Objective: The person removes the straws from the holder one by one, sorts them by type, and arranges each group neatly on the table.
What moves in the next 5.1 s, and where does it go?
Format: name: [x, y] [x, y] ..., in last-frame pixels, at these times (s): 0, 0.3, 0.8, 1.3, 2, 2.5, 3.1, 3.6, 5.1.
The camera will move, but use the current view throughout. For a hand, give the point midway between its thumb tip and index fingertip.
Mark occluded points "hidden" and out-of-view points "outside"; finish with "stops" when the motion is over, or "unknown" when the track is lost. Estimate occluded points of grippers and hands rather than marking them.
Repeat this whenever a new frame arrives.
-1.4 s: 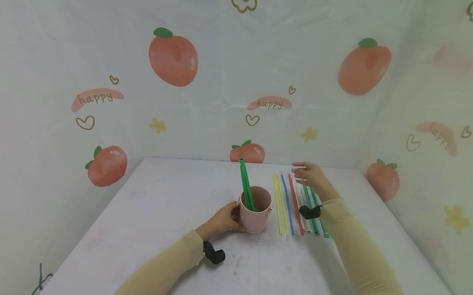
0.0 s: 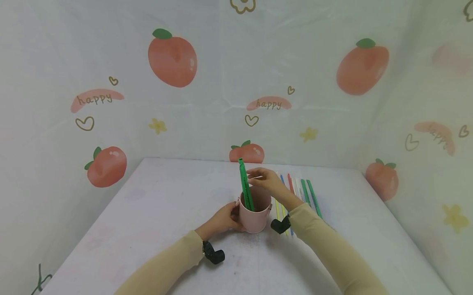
green wrapped straw: [247, 185] [247, 185] [247, 186] [249, 184] [256, 178] [269, 163] [298, 153] [312, 162] [326, 204]
right hand: [245, 178] [244, 180] [243, 184] [245, 182] [252, 171] [266, 153] [299, 140] [315, 149] [323, 193]

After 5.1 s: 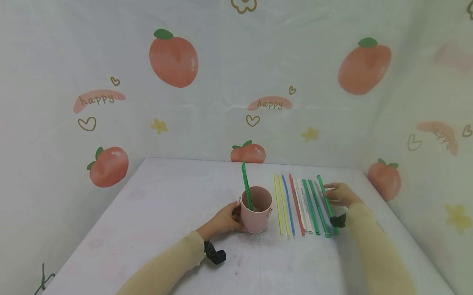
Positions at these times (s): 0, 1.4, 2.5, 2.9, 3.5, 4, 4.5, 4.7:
right hand: [325, 193] [324, 199] [325, 200] [325, 195] [296, 163] [266, 167] [251, 174] [248, 175]

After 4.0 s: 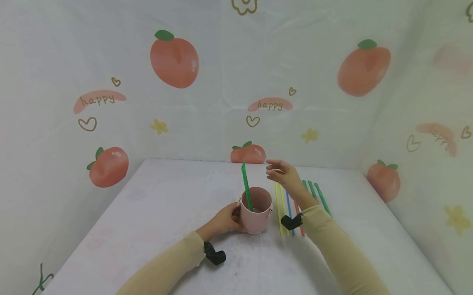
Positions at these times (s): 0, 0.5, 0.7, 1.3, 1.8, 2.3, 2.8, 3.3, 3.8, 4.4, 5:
green wrapped straw with pointed tip: [247, 189] [247, 189] [247, 189] [247, 189] [247, 189] [248, 189] [252, 183] [268, 168] [295, 155] [312, 162] [325, 184]
right hand: [266, 168] [251, 175] [248, 176] [244, 181] [244, 184] [244, 184] [250, 175] [269, 153] [300, 136] [313, 145] [324, 167]

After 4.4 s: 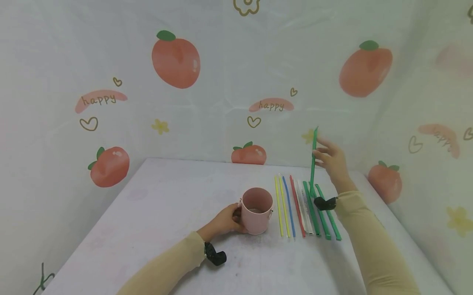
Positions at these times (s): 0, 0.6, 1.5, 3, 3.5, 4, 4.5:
green wrapped straw with pointed tip: [313, 162] [326, 185] [338, 210] stops
right hand: [315, 145] [325, 168] [334, 198] [331, 203] stops

